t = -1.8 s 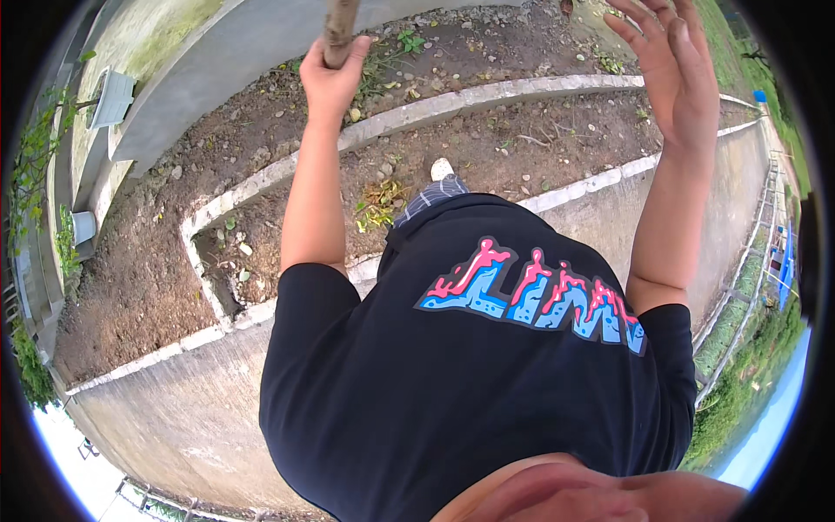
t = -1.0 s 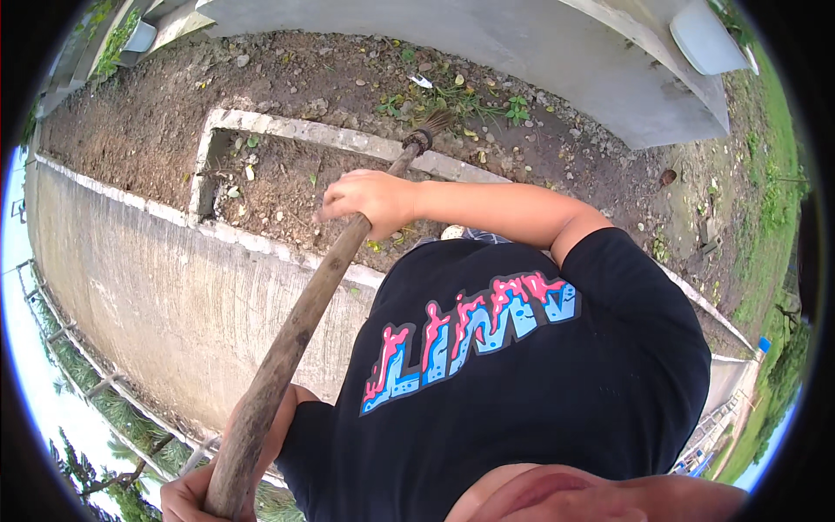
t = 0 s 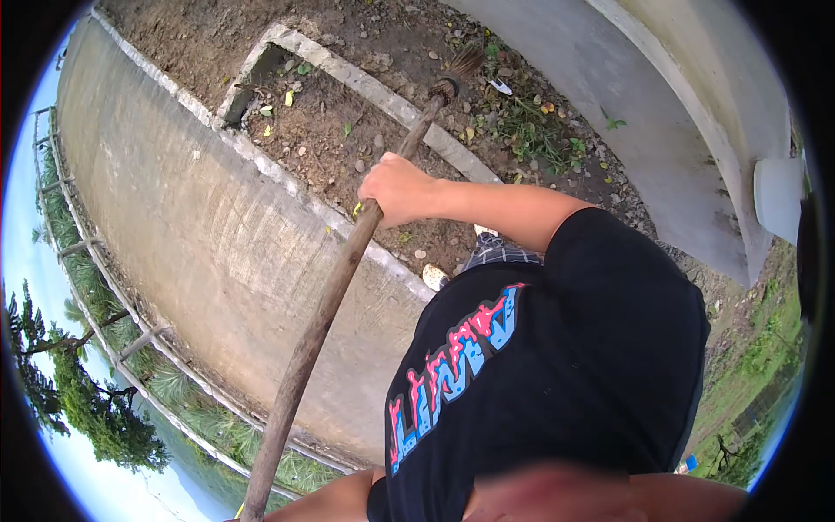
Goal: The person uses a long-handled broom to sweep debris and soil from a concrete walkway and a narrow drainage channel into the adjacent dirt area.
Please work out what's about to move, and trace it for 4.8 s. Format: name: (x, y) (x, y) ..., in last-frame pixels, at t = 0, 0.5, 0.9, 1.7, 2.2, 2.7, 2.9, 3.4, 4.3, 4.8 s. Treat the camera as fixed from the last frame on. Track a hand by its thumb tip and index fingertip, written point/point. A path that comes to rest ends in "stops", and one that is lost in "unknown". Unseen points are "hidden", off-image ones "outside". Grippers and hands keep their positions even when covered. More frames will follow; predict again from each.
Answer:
long wooden-handled broom: (355, 248) (362, 209) (341, 151) (414, 169) (382, 213) (400, 153) (416, 132) (394, 154) (373, 136) (388, 122)
thin twig with a yellow-green leaf: hidden hidden hidden hidden (493, 105) (493, 105) (493, 105) (489, 106) (622, 180) (582, 313)
pile of leaves and weeds: (528, 128) (533, 141) (544, 123) (555, 145) (538, 140) stops
left hand: outside (121, 446)/(128, 442) (221, 495)/(221, 480) (180, 462)/(171, 446) (256, 479)/(250, 458) (272, 253)/(292, 220) (316, 221)/(335, 201) (303, 228)/(329, 208) (252, 168)/(271, 172) (266, 119)/(282, 128)
right hand: (384, 208)/(381, 201) (416, 179)/(414, 172) (381, 103)/(380, 96) (433, 139)/(433, 132) (384, 187)/(381, 167) (527, 224)/(530, 222) (527, 182)/(530, 182) (495, 110)/(496, 103) (647, 210)/(648, 216) (646, 264)/(655, 266)

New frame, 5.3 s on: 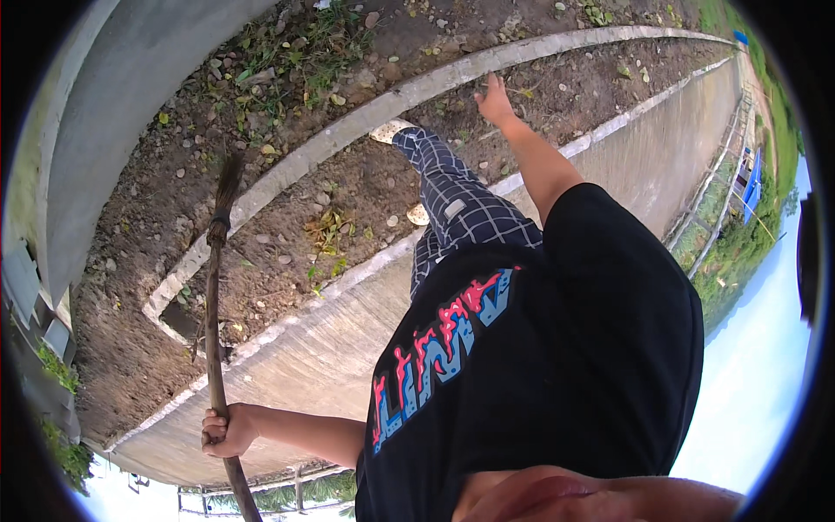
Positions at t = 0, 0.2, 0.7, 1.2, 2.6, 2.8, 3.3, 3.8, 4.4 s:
long wooden-handled broom: (213, 320) (212, 328) (276, 416) (275, 400) (266, 422) (246, 404) (280, 414) (304, 420) (333, 406)
pile of leaves and weeds: (290, 68) (290, 68) (290, 68) (190, 219) (215, 172) (215, 172) (220, 199) (246, 188) (298, 158)
left hand: (203, 448)/(210, 437) (198, 440)/(207, 426) outside outside outside outside outside outside outside
right hand: (475, 93)/(487, 73) (376, 164)/(373, 138) (279, 338)/(267, 338) (250, 282)/(241, 280) (242, 311)/(233, 312) (224, 266)/(216, 264) (262, 264)/(251, 264) (291, 288)/(280, 286) (342, 300)/(334, 296)

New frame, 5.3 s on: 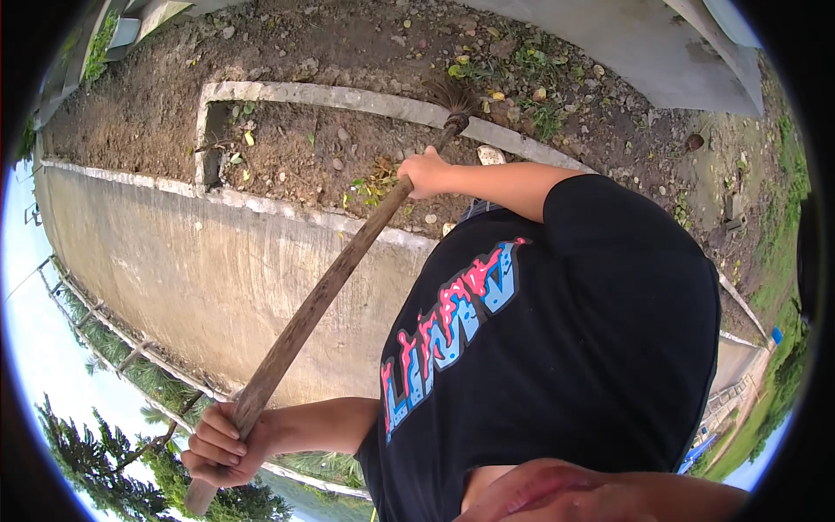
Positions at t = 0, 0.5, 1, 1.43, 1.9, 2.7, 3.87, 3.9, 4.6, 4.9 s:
long wooden-handled broom: (372, 228) (369, 184) (421, 187) (416, 139) (415, 154) (448, 115) (434, 115) (441, 112) (457, 140) (455, 186)
pile of leaves and weeds: (532, 85) (532, 85) (552, 68) (558, 72) (589, 81) (590, 100) (590, 100) (590, 100) (590, 100) (604, 127)
left hand: (200, 475)/(228, 471) outside (177, 369)/(203, 375) (195, 341)/(231, 337) (160, 440)/(181, 434) (169, 464)/(193, 450) (257, 517)/(277, 492) (238, 467)/(268, 444) outside (199, 330)/(226, 332)
right hand: (409, 192)/(409, 188) (383, 158)/(382, 151) (478, 166)/(478, 159) (455, 121)/(453, 112) (451, 142)/(449, 137) (463, 112)/(464, 103) (441, 104)/(436, 96) (456, 100)/(451, 92) (441, 124)/(442, 116) (485, 173)/(485, 166)

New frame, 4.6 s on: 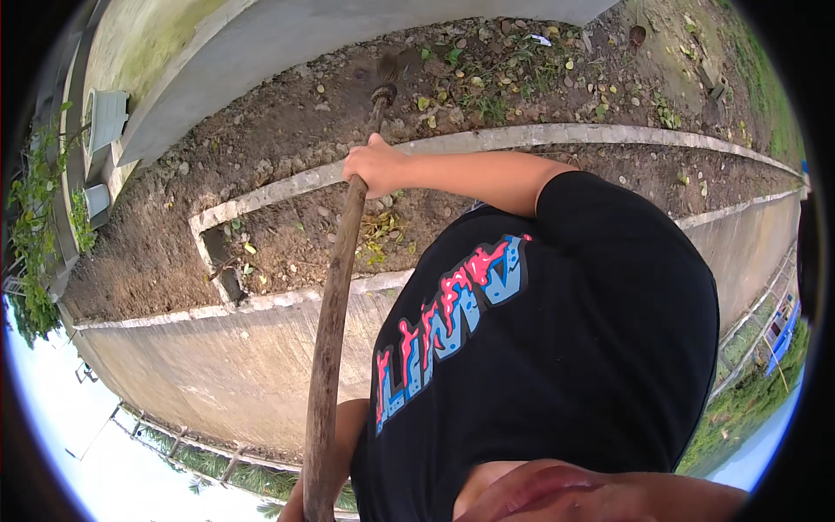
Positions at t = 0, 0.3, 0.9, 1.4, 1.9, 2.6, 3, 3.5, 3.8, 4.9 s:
long wooden-handled broom: (347, 235) (392, 250) (382, 319) (406, 293) (446, 216) (384, 230) (424, 238) (418, 225) (416, 254) (416, 259)
pile of leaves and weeds: (509, 78) (517, 88) (554, 95) (554, 95) (572, 85) (559, 77) (559, 77) (559, 77) (557, 83) (539, 68)
left hand: outside (245, 446)/(264, 441) outside outside/(321, 516) (272, 411)/(303, 410) outside (328, 459)/(353, 444) (364, 473)/(376, 452) (306, 504)/(328, 491) outside/(355, 518)
right hand: (365, 192)/(362, 185) (436, 201)/(433, 195) (396, 255)/(396, 251) (432, 233)/(427, 227) (486, 176)/(482, 167) (396, 184)/(394, 178) (460, 163)/(456, 158) (439, 158)/(437, 151) (447, 186)/(441, 184) (395, 210)/(396, 202)

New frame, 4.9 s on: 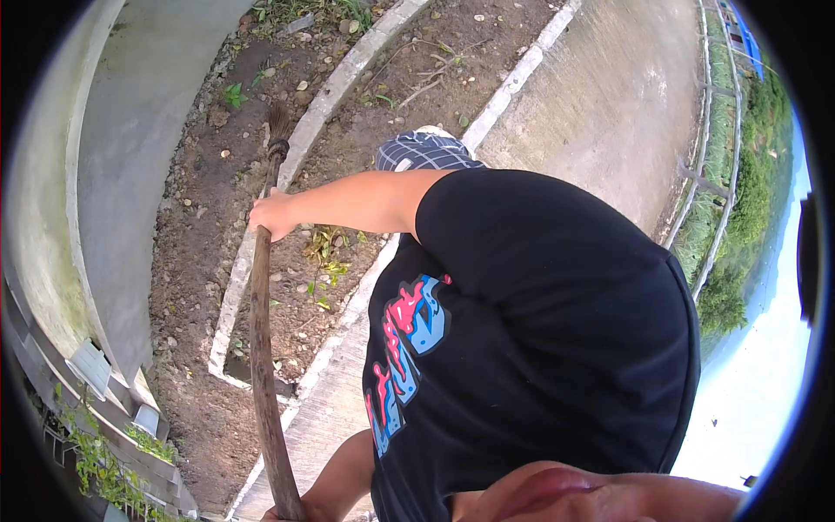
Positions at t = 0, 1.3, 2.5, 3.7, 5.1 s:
long wooden-handled broom: (260, 281) (417, 107) outside outside outside
pile of leaves and weeds: (320, 13) (320, 13) outside outside outside
left hand: outside (762, 278)/(730, 264) unknown
right hand: (269, 240)/(266, 233) (373, 148)/(365, 146) outside outside outside

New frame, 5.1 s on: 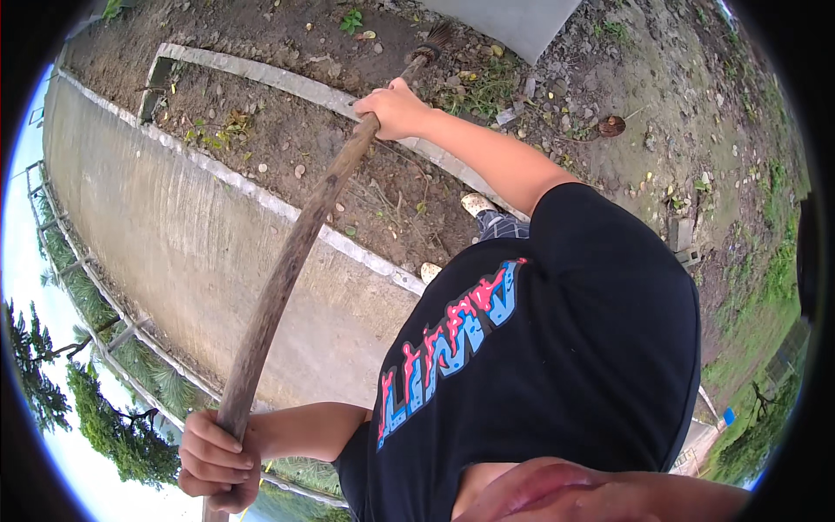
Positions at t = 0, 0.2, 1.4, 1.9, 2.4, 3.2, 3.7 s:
long wooden-handled broom: (333, 183) (362, 177) (322, 254) (355, 221) (321, 206) (306, 205) (376, 221)
pile of leaves and weeds: (483, 91) (529, 116) (536, 126) (563, 137) (540, 121) (540, 121) (572, 153)
left hand: (203, 489)/(220, 475) (153, 359)/(182, 363) outside (74, 407)/(100, 422) (163, 444)/(188, 443) (197, 432)/(216, 429) (188, 392)/(213, 396)
right hand: (380, 130)/(374, 125) (425, 142)/(418, 135) (351, 211)/(351, 205) (400, 206)/(400, 201) (359, 178)/(356, 175) (350, 157)/(346, 152) (434, 182)/(428, 178)

